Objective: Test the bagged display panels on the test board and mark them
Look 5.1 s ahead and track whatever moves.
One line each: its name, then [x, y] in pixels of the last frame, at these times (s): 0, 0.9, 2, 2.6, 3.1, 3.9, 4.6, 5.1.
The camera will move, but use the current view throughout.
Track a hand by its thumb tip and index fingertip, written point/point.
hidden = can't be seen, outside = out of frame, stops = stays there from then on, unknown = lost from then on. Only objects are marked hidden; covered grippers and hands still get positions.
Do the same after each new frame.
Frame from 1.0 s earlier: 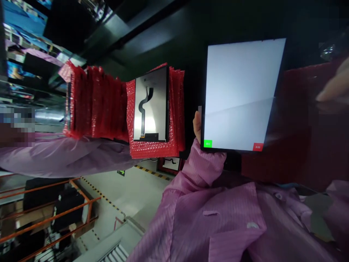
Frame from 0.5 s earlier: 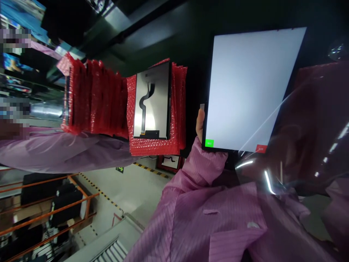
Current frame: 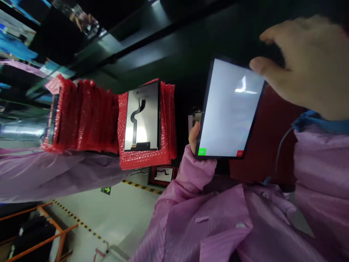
display panel with black ribbon cable: [232, 109] [250, 129] [292, 145] [320, 142] stops
orange test board flex cable: hidden [214, 111] [214, 111] [229, 115] [226, 118] [225, 118] [212, 90] [212, 90]
left hand: [194, 120]/[217, 118] [215, 137]/[217, 127] [224, 142]/[231, 132] [221, 116]/[225, 109] [221, 121]/[219, 125] [223, 120]/[221, 124] [231, 152]/[233, 132] [245, 166]/[251, 151]
right hand: [253, 56]/[261, 36] [256, 60]/[266, 63] [301, 112]/[295, 94] [221, 124]/[228, 122] [220, 130]/[226, 128] [223, 124]/[222, 127] [255, 96]/[250, 97] [261, 91]/[254, 94]

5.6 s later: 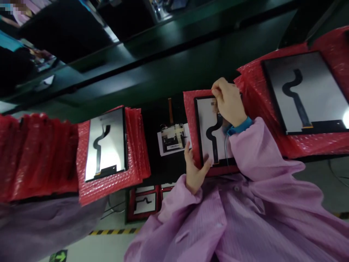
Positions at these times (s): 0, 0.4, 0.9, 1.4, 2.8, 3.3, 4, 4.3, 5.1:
display panel with black ribbon cable: [217, 131] [185, 130] [103, 148] stops
red bubble-wrap bag: [214, 133] [185, 128] [104, 153] [101, 155] stops
display panel with black ribbon cable: [305, 93] [305, 93] [305, 93] [305, 93] [215, 134] [213, 131] stops
red bubble-wrap bag: [303, 100] [303, 100] [303, 100] [303, 100] [214, 139] [212, 136] [209, 136] [210, 133] [210, 133]
left hand: [210, 158]/[191, 142] [172, 155]/[174, 153] [79, 165]/[85, 173] [145, 169]/[140, 165] [193, 140]/[202, 139] [198, 151]/[192, 140] [187, 136]/[188, 135] [172, 115]/[166, 105] [174, 109]/[175, 110]
right hand: [214, 90]/[210, 93] [221, 86]/[217, 76] [198, 115]/[194, 109] [235, 144]/[231, 133] [236, 150]/[236, 135] [232, 145]/[233, 133] [207, 139]/[204, 124] [201, 136]/[201, 116] [198, 117]/[192, 113]

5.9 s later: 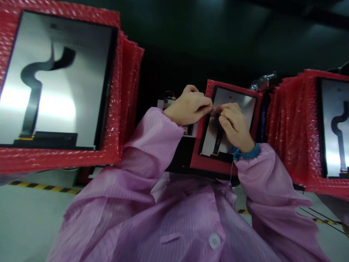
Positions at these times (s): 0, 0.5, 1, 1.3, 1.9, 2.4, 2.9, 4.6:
display panel with black ribbon cable: [228, 124] [228, 124] [228, 124] [228, 124] [228, 124] [228, 124] [228, 124] [219, 105]
orange test board flex cable: [206, 109] [207, 111] [207, 111] [207, 111] [202, 104] [195, 103] [195, 103] hidden
left hand: [209, 107]/[208, 113] [210, 110]/[208, 116] [210, 111]/[208, 116] [211, 113]/[207, 117] [211, 103]/[207, 103] [190, 133]/[190, 123] [194, 139]/[197, 125] unknown
right hand: [219, 116]/[219, 124] [216, 116]/[215, 122] [215, 116]/[213, 121] [214, 117]/[212, 121] [221, 115]/[212, 114] [244, 159]/[243, 152] [245, 161]/[246, 150] [231, 152]/[259, 122]

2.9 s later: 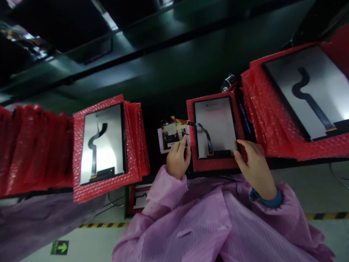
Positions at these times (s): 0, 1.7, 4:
display panel with black ribbon cable: [216, 127] [192, 116] [192, 117]
right hand: [235, 151]/[235, 141] [206, 147]/[217, 118] unknown

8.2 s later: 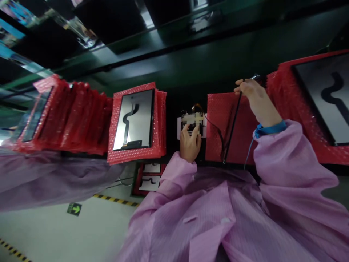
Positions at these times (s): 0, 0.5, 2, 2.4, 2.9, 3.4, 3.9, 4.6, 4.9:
orange test board flex cable: [198, 108] [198, 108] [198, 108] [202, 111] [207, 113] [208, 119] [209, 119] [194, 98] [194, 98]
left hand: [199, 134]/[198, 127] [203, 136]/[202, 127] [210, 137]/[212, 126] [211, 108]/[215, 104] [208, 112]/[209, 112] [207, 117]/[208, 119] [206, 117]/[207, 120] [199, 114]/[185, 95] [225, 148]/[222, 129]
right hand: [240, 82]/[234, 87] [240, 82]/[234, 86] [246, 109]/[249, 103] [214, 114]/[220, 115] [208, 114]/[212, 118] [211, 118]/[211, 120] [212, 118]/[213, 121] [233, 94]/[228, 96] [231, 96]/[228, 95]

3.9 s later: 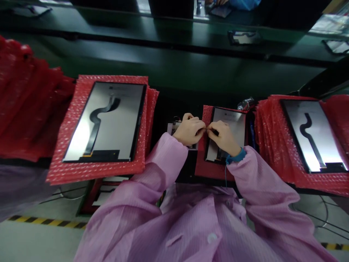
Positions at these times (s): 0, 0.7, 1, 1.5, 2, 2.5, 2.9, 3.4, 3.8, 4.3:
display panel with black ribbon cable: [226, 136] [226, 136] [226, 136] [228, 137] [240, 134] [169, 123] [113, 114] [141, 124] stops
red bubble-wrap bag: [222, 143] [222, 143] [222, 143] [224, 144] [233, 138] [169, 131] [110, 125] [136, 135] stops
display panel with black ribbon cable: [312, 135] [312, 135] [312, 135] [312, 135] [312, 135] [312, 135] [312, 135] [312, 135] [306, 148] [239, 144]
red bubble-wrap bag: [310, 141] [310, 141] [310, 141] [310, 141] [310, 141] [310, 141] [310, 141] [310, 141] [311, 155] [238, 151]
orange test board flex cable: [202, 130] [189, 106] stops
left hand: [202, 129]/[202, 132] [199, 127]/[190, 104] [216, 163]/[218, 145] [216, 165]/[208, 138] [226, 159]/[214, 141] unknown
right hand: [208, 131]/[208, 134] [231, 112]/[224, 111] [226, 111]/[222, 110] [233, 106]/[229, 104] [261, 94]/[250, 94] [234, 103]/[228, 100] [220, 120]/[216, 115] [291, 176]/[301, 171] [278, 179]/[272, 178] [271, 181]/[266, 168]

